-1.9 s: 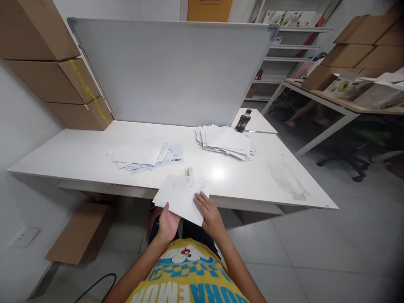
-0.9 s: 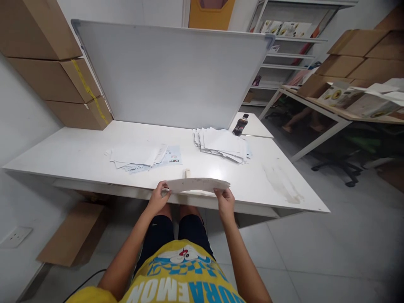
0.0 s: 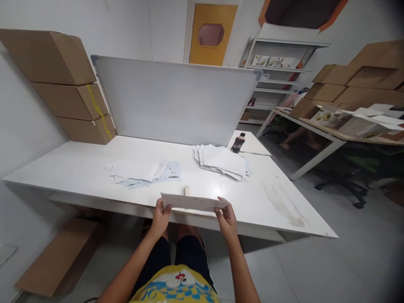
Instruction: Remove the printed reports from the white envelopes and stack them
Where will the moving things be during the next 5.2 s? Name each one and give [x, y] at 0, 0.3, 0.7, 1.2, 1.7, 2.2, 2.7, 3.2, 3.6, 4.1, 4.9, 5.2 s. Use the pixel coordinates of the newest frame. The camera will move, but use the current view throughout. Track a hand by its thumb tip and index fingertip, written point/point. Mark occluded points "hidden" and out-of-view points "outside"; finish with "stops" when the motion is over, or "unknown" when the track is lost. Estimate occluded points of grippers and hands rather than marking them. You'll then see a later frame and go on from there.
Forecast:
white paper sheets with grey smudges: [194, 202] [192, 197] [198, 228] [214, 221] [216, 210] [219, 160] stops
plain white paper sheets: hidden hidden hidden hidden hidden hidden [138, 171] [139, 170] [138, 169] [141, 165] [181, 199] [194, 209]
left hand: [172, 205]/[168, 200] [172, 205]/[170, 200] [166, 206]/[168, 201] [188, 208]/[194, 199] [185, 206]/[194, 198] [188, 203]/[189, 187] [183, 202]/[182, 183] [142, 179]/[144, 173] [149, 170]/[146, 164] [146, 171]/[147, 167] [160, 195]/[161, 192] [170, 209]/[168, 202]
right hand: [215, 207]/[215, 198] [208, 205]/[206, 202] [216, 232]/[213, 226] [234, 227]/[231, 221] [238, 215]/[234, 208] [234, 168]/[236, 164] [218, 181]/[218, 179] [214, 187]/[213, 187] [214, 186]/[213, 185] [214, 185]/[213, 183] [218, 200]/[207, 201] [217, 221]/[201, 221]

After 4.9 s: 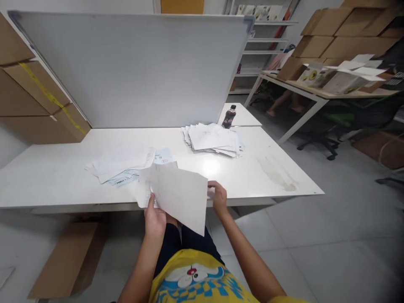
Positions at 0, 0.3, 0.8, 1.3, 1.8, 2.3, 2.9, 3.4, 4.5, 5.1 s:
plain white paper sheets: [177, 194] [192, 203] [193, 200] [191, 205] [200, 192] [201, 190] [199, 191] [193, 210] [214, 202] [213, 201]
left hand: [153, 192]/[154, 187] [167, 204]/[163, 197] [170, 210]/[164, 200] [173, 217]/[168, 207] [177, 210]/[171, 199] [174, 197]/[175, 196] [172, 197]/[173, 195] [174, 226]/[171, 231] [191, 209]/[191, 213] [190, 208]/[190, 214]
right hand: [215, 185]/[204, 187] [217, 207]/[201, 209] [216, 208]/[209, 205] [213, 209]/[210, 204] [219, 197]/[217, 190] [213, 192]/[213, 184] [214, 192]/[212, 187] [211, 212]/[209, 209] [195, 202]/[186, 192] [191, 198]/[184, 197]

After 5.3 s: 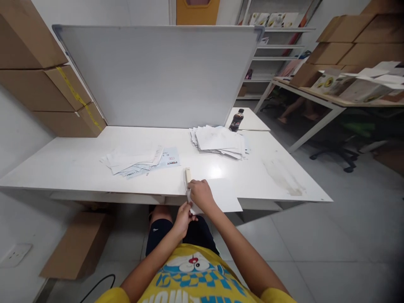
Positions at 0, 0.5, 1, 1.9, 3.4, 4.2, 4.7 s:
plain white paper sheets: [217, 196] [190, 203] [220, 171] [222, 140] stops
white paper sheets with faint lines: hidden [135, 160] [134, 160] [142, 164] [204, 200] [194, 197] [200, 191]
left hand: [193, 201]/[193, 208] [182, 203]/[183, 203] [160, 164]/[158, 163] [160, 167]/[161, 168] [184, 210]/[184, 208] [174, 203]/[174, 198] [178, 191]/[175, 188]
right hand: [194, 190]/[190, 192] [193, 211]/[187, 199] [234, 175]/[226, 165] [218, 163]/[215, 154] [224, 201]/[221, 197] [211, 200]/[210, 193] [218, 189]/[215, 187]

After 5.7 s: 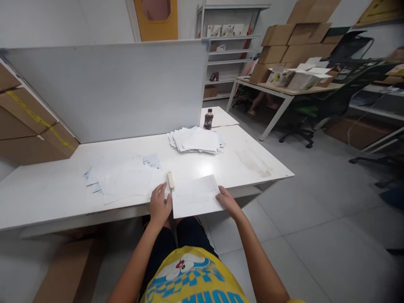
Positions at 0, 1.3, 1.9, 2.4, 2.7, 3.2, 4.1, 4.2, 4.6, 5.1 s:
white paper sheets with faint lines: [196, 196] [193, 144] [194, 140] stops
white paper sheets with faint print: [131, 183] [131, 183] [129, 184] [137, 188] [144, 197] [153, 203] [162, 193] [162, 188] [169, 200] [189, 206]
left hand: [170, 194]/[168, 185] [172, 194]/[171, 180] [161, 192]/[156, 178] [145, 209]/[149, 206] [155, 222]/[159, 218] [131, 207]/[126, 197] [144, 191]/[141, 190] [144, 191]/[141, 189] [148, 207]/[149, 202] [172, 212]/[174, 215]
right hand: [216, 195]/[213, 190] [211, 145]/[209, 145] [209, 178]/[213, 171] [183, 221]/[178, 221] [164, 212]/[162, 212] [170, 209]/[172, 212] [189, 189]/[183, 187] [187, 188]/[183, 188] [190, 199]/[188, 197] [211, 197]/[208, 194]

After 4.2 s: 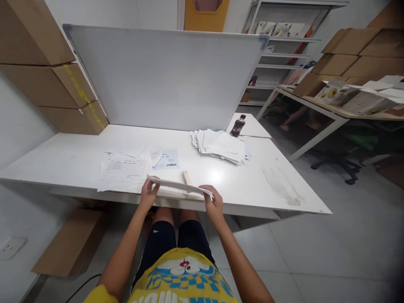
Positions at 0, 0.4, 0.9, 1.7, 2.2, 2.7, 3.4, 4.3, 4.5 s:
white paper sheets with faint print: [181, 186] [184, 199] [202, 211] [217, 201] [215, 204] [183, 209] [227, 141] [224, 148] [224, 148]
left hand: [160, 183]/[158, 180] [161, 200]/[162, 195] [182, 211]/[183, 214] [197, 202]/[193, 206] [194, 204]/[192, 207] [171, 206]/[177, 207] [173, 179]/[170, 169] [140, 184]/[128, 178] [135, 183]/[128, 179]
right hand: [206, 193]/[200, 191] [204, 204]/[201, 201] [225, 208]/[223, 203] [197, 195]/[189, 193] [195, 192]/[189, 193] [194, 231]/[186, 211] [225, 153]/[222, 146] [211, 184]/[207, 175] [211, 184]/[207, 176]

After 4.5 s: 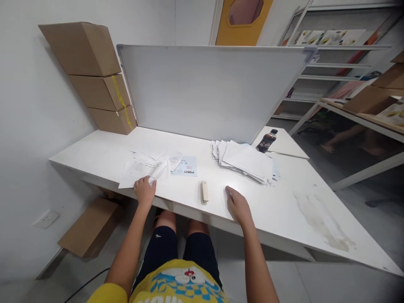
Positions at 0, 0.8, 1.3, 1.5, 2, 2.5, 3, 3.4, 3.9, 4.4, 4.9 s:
report sheets with printed tables: [145, 172] [150, 174] [151, 172] [150, 172] [179, 208] [190, 217] [195, 224] [198, 224] [200, 225] [206, 222] [205, 222]
left hand: [153, 181]/[148, 176] [163, 183]/[155, 176] [163, 181]/[156, 176] [154, 182]/[155, 176] [174, 218]/[180, 211] [156, 218]/[156, 207] [173, 222]/[170, 208] [174, 221]/[170, 206] [180, 219]/[180, 209] [185, 215]/[187, 210] [183, 219]/[183, 220]
right hand: [230, 196]/[226, 187] [230, 195]/[226, 187] [230, 195]/[226, 186] [230, 195]/[226, 187] [199, 231]/[192, 225] [208, 227]/[207, 218] [215, 231]/[214, 218] [220, 225]/[215, 222] [223, 222]/[221, 228] [227, 223]/[227, 216] [227, 223]/[230, 212]

